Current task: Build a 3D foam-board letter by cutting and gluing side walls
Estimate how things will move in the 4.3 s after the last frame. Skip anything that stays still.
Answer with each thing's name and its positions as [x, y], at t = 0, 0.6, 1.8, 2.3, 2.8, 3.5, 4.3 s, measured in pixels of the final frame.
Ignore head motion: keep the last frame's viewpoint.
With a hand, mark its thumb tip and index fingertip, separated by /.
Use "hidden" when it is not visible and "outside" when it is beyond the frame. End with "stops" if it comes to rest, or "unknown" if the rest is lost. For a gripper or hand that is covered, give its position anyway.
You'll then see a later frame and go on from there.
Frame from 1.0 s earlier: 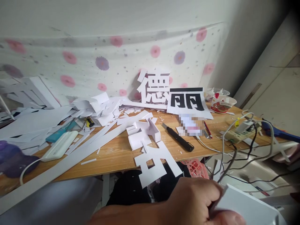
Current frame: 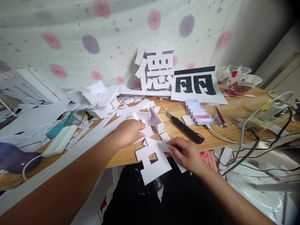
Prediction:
small notched white foam-board panel: [143, 129] [146, 130] [140, 134] [141, 134] [141, 134] [140, 134] [141, 131]
partly walled white foam-board letter: [155, 145] [156, 146] [151, 144] [151, 144] [151, 144] [150, 144] [150, 139]
left hand: [143, 135]/[136, 135] [145, 134]/[139, 137] [131, 137]/[131, 133] [130, 136]/[133, 134] [129, 136]/[133, 135] stops
right hand: [171, 146]/[167, 147] [171, 149]/[168, 148] [149, 127]/[151, 131] [149, 128]/[149, 131] [148, 127]/[149, 131] [151, 127]/[148, 130] [166, 133]/[159, 125]

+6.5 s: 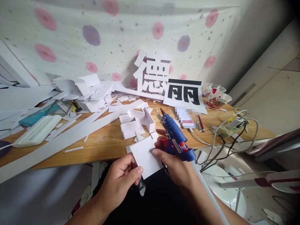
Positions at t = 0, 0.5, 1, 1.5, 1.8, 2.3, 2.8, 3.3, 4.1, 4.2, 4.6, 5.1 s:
small notched white foam-board panel: [146, 157] [153, 160] [155, 162] [152, 167] [151, 168] [149, 163] [152, 165] [156, 166] [148, 161] [149, 162] [139, 148] [128, 143]
blue hot glue gun: [175, 137] [176, 136] [177, 137] [171, 141] [170, 143] [178, 140] [177, 141] [177, 139] [178, 140] [178, 141] [181, 152] [175, 162]
left hand: [141, 166]/[140, 172] [146, 167]/[147, 169] [148, 168]/[146, 175] [143, 171]/[137, 179] [142, 170]/[135, 177] [142, 166]/[138, 173] [144, 169]/[142, 176] [150, 170]/[146, 176] [143, 165]/[140, 171] [142, 166]/[140, 172] [136, 154]/[135, 159] [129, 151]/[125, 156]
right hand: [153, 151]/[156, 144] [163, 154]/[162, 137] [166, 158]/[165, 145] [162, 163]/[161, 151] [162, 164]/[161, 156] [160, 157]/[163, 149] [159, 161]/[163, 151] [165, 161]/[166, 142] [165, 155]/[164, 145] [164, 155]/[164, 144] [167, 162]/[162, 157] [160, 171]/[159, 173]

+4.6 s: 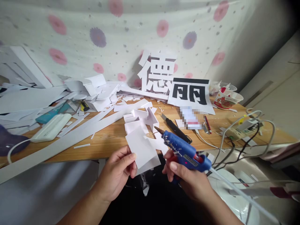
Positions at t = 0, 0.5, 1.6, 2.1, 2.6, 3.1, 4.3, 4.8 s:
small notched white foam-board panel: [141, 148] [131, 142] [131, 141] [130, 142] [129, 141] [127, 139] [128, 149] [126, 152]
blue hot glue gun: [185, 154] [177, 164] [174, 165] [173, 166] [172, 169] [169, 174] [179, 175] [178, 179]
left hand: [138, 154]/[137, 158] [132, 151]/[128, 155] [132, 150]/[129, 155] [132, 151]/[129, 156] [132, 151]/[127, 156] [129, 150]/[124, 156] [122, 155]/[126, 158] [121, 157]/[124, 159]
right hand: [169, 164]/[165, 158] [161, 173]/[161, 174] [158, 173]/[158, 172] [158, 175]/[159, 177] [157, 174]/[166, 181] [156, 181]/[165, 187] [166, 183]/[167, 191] [164, 188]/[169, 196]

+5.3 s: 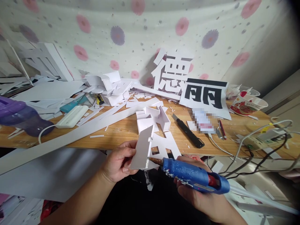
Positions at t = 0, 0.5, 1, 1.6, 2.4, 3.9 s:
small notched white foam-board panel: [142, 149] [143, 153] [142, 161] [141, 166] [142, 161] [140, 169]
left hand: [135, 151]/[140, 154] [135, 154]/[143, 154] [133, 159]/[144, 158] [132, 161]/[142, 162] [134, 159]/[143, 160] [132, 163]/[142, 164]
right hand: [181, 183]/[188, 191] [182, 181]/[187, 189] [179, 181]/[182, 186] [181, 185]/[185, 193] [181, 176]/[185, 186] [183, 176]/[185, 181]

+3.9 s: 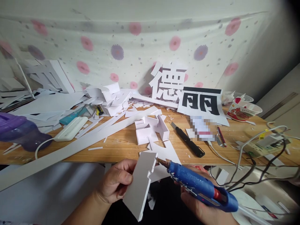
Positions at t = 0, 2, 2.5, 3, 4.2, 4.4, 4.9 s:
small notched white foam-board panel: [140, 184] hidden hidden [145, 124] [150, 135] stops
blue hot glue gun: [200, 187] outside [299, 144] [299, 144] hidden hidden hidden
right hand: [185, 190]/[187, 197] outside outside outside [159, 130]/[157, 132] stops

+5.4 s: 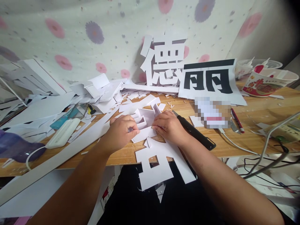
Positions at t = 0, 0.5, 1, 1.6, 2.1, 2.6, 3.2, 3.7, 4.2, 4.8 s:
left hand: [139, 129]/[136, 135] [137, 128]/[137, 132] [126, 146]/[129, 139] [127, 146]/[129, 136] [126, 147]/[131, 138] [127, 145]/[128, 131] [130, 146]/[131, 134] [128, 147]/[132, 136] [128, 147]/[131, 135] [122, 141]/[119, 141]
right hand: [153, 126]/[153, 129] [153, 127]/[153, 129] [153, 128]/[151, 128] [153, 129]/[152, 131] [152, 129]/[153, 132] [154, 129]/[152, 132] [153, 128]/[151, 131] [153, 129]/[151, 132] [154, 130]/[152, 132] [159, 118]/[158, 116]

